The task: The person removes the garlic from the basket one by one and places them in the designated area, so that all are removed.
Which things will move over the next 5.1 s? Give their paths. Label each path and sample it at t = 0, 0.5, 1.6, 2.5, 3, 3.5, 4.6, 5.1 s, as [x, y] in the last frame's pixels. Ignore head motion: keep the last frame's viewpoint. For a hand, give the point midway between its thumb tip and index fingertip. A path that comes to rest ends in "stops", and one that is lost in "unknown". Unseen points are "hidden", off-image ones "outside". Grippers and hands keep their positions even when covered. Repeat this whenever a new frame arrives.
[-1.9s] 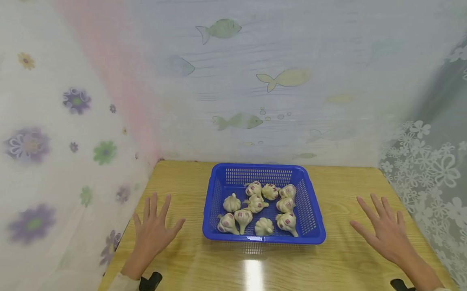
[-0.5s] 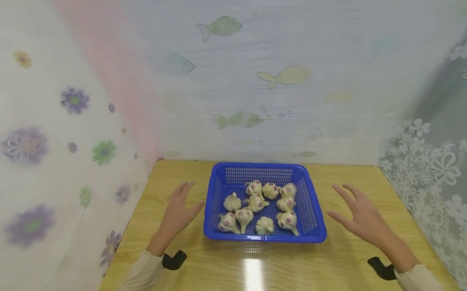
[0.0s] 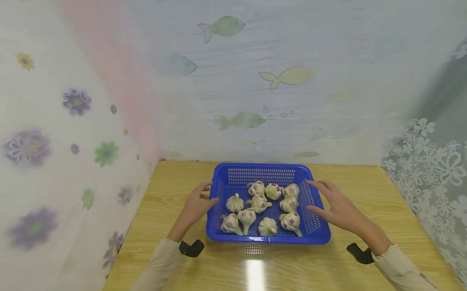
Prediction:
white garlic bulb with purple streaks: [260, 204] [260, 204] [256, 205] [258, 204] [261, 200] [271, 192] [302, 174] [312, 173]
right hand: [304, 195] [281, 195] [254, 204] [253, 205] [256, 199] [266, 190] [299, 169] [310, 167]

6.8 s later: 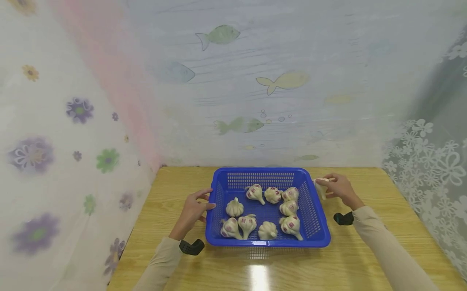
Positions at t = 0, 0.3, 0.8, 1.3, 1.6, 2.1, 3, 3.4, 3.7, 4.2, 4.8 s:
right hand: [317, 180] [316, 182] [318, 184] [320, 183] [319, 183] [319, 183] [321, 177] [315, 177] [308, 178] [296, 184] [282, 198]

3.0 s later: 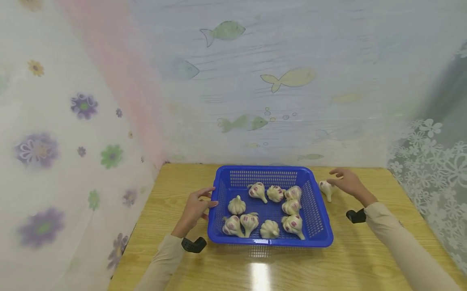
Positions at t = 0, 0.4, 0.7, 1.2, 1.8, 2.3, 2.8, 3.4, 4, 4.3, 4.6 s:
right hand: [325, 177] [318, 177] [312, 177] [299, 183] [285, 197] [275, 208] [265, 219] [259, 224] [256, 224] [257, 222] [258, 218]

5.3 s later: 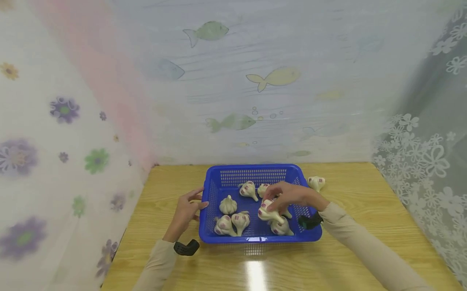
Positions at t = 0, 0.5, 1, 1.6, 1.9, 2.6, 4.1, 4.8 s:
white garlic bulb with purple streaks: [269, 212] [281, 204] [292, 196] [307, 193] [312, 191] [321, 189] [336, 185] [338, 185]
right hand: [264, 206] [277, 198] [288, 192] [303, 188] [310, 187] [320, 186] [332, 181] [333, 182]

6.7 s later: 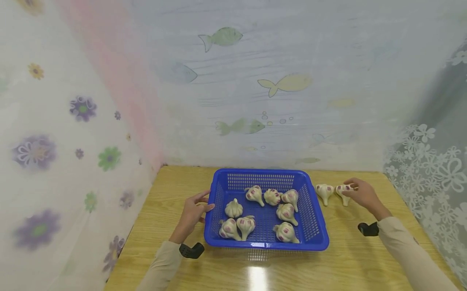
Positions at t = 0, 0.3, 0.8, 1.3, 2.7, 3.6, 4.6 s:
right hand: [340, 187] [334, 186] [323, 184] [314, 184] [284, 192] [280, 197] [284, 188]

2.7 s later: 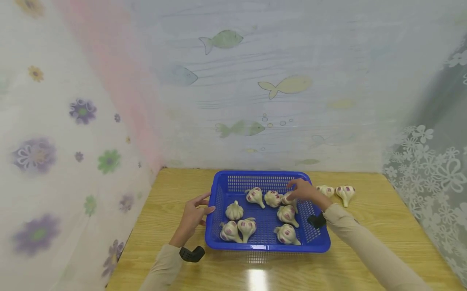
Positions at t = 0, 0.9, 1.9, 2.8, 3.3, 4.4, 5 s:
white garlic bulb with purple streaks: [290, 199] [285, 199] [289, 192] [303, 186] [312, 184] [333, 184] [347, 185]
right hand: [285, 194] [281, 198] [285, 189] [299, 183] [308, 181] [330, 180] [344, 181]

